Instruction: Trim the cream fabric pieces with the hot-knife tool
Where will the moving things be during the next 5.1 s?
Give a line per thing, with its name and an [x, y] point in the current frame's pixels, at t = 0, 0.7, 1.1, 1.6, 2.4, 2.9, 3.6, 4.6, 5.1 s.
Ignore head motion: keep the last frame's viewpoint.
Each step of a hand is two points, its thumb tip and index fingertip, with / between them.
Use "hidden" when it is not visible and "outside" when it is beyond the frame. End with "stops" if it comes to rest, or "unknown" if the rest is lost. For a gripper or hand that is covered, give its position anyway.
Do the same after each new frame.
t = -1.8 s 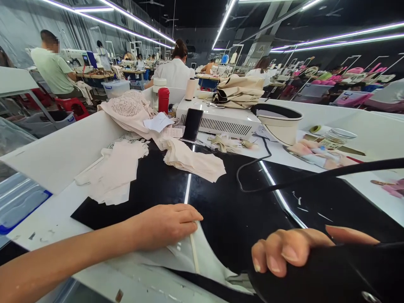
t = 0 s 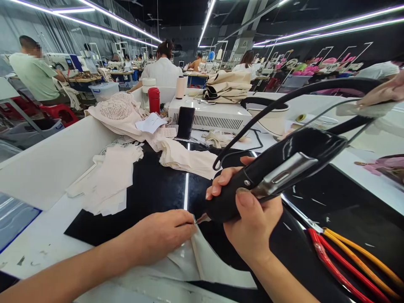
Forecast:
black hot-knife tool: [275, 173] [288, 183] [325, 192] [298, 196] [299, 204] [395, 238] [382, 234] [348, 223] [333, 196]
cream fabric piece: [189, 258] [189, 261] [194, 267] [199, 269] [192, 261] [183, 244] [184, 244] [179, 249] [193, 271]
left hand: [187, 230]/[195, 235] [183, 231]/[194, 235] [196, 245]/[198, 244] [196, 249]/[196, 251] [185, 243]/[191, 248] [200, 255]/[205, 257] [205, 269]/[211, 265] [211, 277]/[215, 272] [197, 243]/[205, 246]
right hand: [233, 180]/[240, 163] [241, 190]/[249, 171] [276, 203]/[275, 177] [259, 208]/[260, 185] [254, 217]/[260, 190] [318, 252]/[317, 209] [320, 258]/[308, 207] [293, 242]/[288, 200] [274, 219]/[279, 197]

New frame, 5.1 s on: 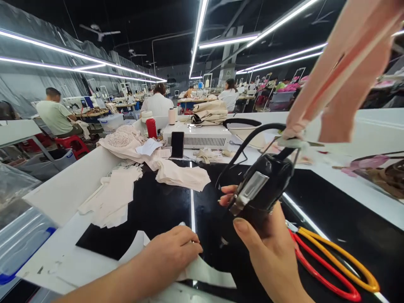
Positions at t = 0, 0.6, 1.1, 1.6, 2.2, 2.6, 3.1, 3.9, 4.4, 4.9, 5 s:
black hot-knife tool: [260, 189] [292, 181] stops
cream fabric piece: [180, 265] [177, 246] [182, 169] [184, 175] [178, 173] [181, 176] stops
cream fabric piece: hidden hidden hidden hidden hidden [122, 190] [122, 190] [123, 188] [124, 185] [150, 223] [149, 228]
left hand: [192, 254]/[200, 256] [188, 199]/[192, 201] [175, 152]/[173, 150] [174, 166]/[170, 162] [152, 167]/[148, 163] [119, 189]/[116, 185] [122, 179]/[119, 176] [122, 173]/[118, 170] [133, 169]/[130, 174] [165, 192]/[159, 202] [170, 199]/[159, 207]
right hand: [225, 208]/[231, 195] [189, 248]/[180, 238] [198, 162]/[199, 162] unknown

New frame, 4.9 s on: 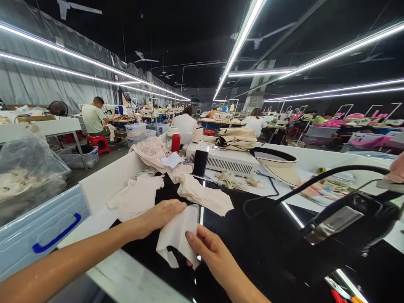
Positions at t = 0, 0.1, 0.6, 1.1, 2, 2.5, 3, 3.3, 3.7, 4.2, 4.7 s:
black hot-knife tool: [341, 229] [341, 229] [341, 229] [341, 229] [341, 229] [341, 229] [336, 233] [314, 246] [293, 241] [288, 242] [287, 243]
cream fabric piece: [179, 233] [178, 238] [182, 239] [191, 233] [201, 245] [200, 250] [198, 247] stops
left hand: [192, 208]/[181, 216] [196, 216]/[180, 221] [195, 212]/[173, 220] [199, 215]/[186, 224] [198, 272]/[203, 260] [211, 302]/[208, 290] [215, 291]/outside [212, 288]/[213, 301] [216, 291]/[218, 302] [218, 285]/[218, 287] [214, 286]/[221, 299]
right hand: [185, 229]/[180, 242] [185, 231]/[181, 244] [178, 252]/[190, 265] [194, 248]/[206, 266] [227, 247]/[202, 237] [303, 250]/[402, 224] [277, 227]/[303, 224] [278, 256]/[285, 226] [263, 251]/[272, 225] [261, 256]/[275, 227] [263, 257]/[275, 227]

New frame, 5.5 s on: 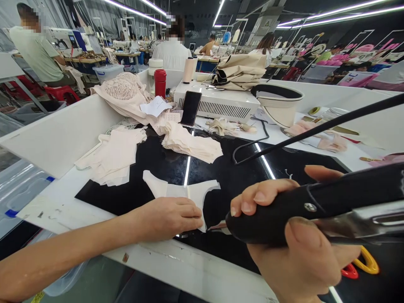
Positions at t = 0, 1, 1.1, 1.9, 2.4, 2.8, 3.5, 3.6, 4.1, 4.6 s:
black hot-knife tool: [353, 210] [362, 202] [358, 200] outside [355, 180] [340, 177] [335, 176] [335, 176] [347, 179] [351, 179]
cream fabric piece: [183, 194] [185, 195] [185, 195] [189, 216] [168, 213] [168, 209] stops
left hand: [194, 220]/[201, 227] [197, 224]/[206, 229] [197, 224]/[206, 229] [196, 244]/[208, 253] [218, 215]/[209, 227] [219, 213]/[212, 228] [219, 208]/[211, 225] [218, 207]/[212, 222] [216, 206]/[210, 219] [213, 203]/[209, 217]
right hand: [283, 204]/[305, 169] [284, 208]/[307, 168] [275, 204]/[300, 168] [319, 174]/[338, 169] [296, 180]/[304, 174] [273, 177]/[302, 177] [275, 176]/[299, 176] [275, 176]/[296, 175] [286, 175]/[300, 174] [295, 175]/[302, 171]

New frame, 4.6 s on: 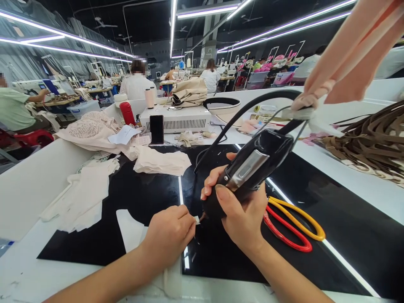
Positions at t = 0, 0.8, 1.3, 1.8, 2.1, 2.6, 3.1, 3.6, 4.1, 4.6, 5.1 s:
black hot-knife tool: [249, 171] [251, 171] [252, 172] [251, 170] [253, 167] [246, 167] [255, 171] [246, 173] [238, 167] [223, 168] [234, 166]
cream fabric piece: [144, 234] [145, 235] [144, 234] [144, 234] [144, 235] [143, 235] [142, 234] [139, 231] [170, 257] stops
left hand: [189, 216]/[187, 232] [191, 217]/[188, 233] [192, 216]/[189, 231] [193, 219]/[189, 234] [193, 218]/[189, 234] [192, 218]/[189, 233] [192, 220]/[193, 227] [188, 220]/[187, 227] [177, 221]/[181, 228] stops
right hand: [211, 178]/[224, 171] [215, 182]/[228, 161] [215, 183]/[226, 168] [216, 182]/[230, 159] [217, 176]/[228, 164] [207, 179]/[225, 171] [215, 181]/[229, 172] [207, 183]/[224, 173] [204, 178]/[218, 158] [191, 179]/[205, 160] [202, 175]/[217, 156]

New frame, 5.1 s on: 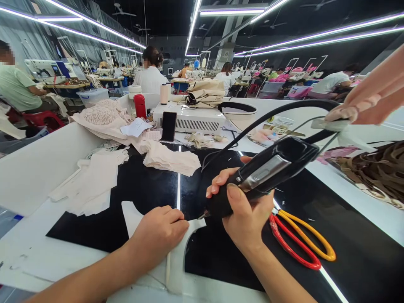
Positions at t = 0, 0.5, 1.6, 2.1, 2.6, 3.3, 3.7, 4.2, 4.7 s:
black hot-knife tool: [262, 175] [270, 182] [277, 183] [276, 200] [275, 215] [313, 228] [312, 229] [283, 196] [269, 190]
cream fabric piece: [170, 255] [171, 256] [171, 256] [154, 222] [167, 221] stops
left hand: [183, 219]/[185, 228] [182, 219]/[184, 228] [182, 221]/[184, 229] [184, 232]/[182, 238] [171, 232]/[179, 237] [168, 234]/[180, 236] outside/[198, 241] outside/[197, 243] outside/[197, 244]
right hand: [225, 179]/[241, 162] [231, 189]/[242, 168] [234, 187]/[243, 173] unknown

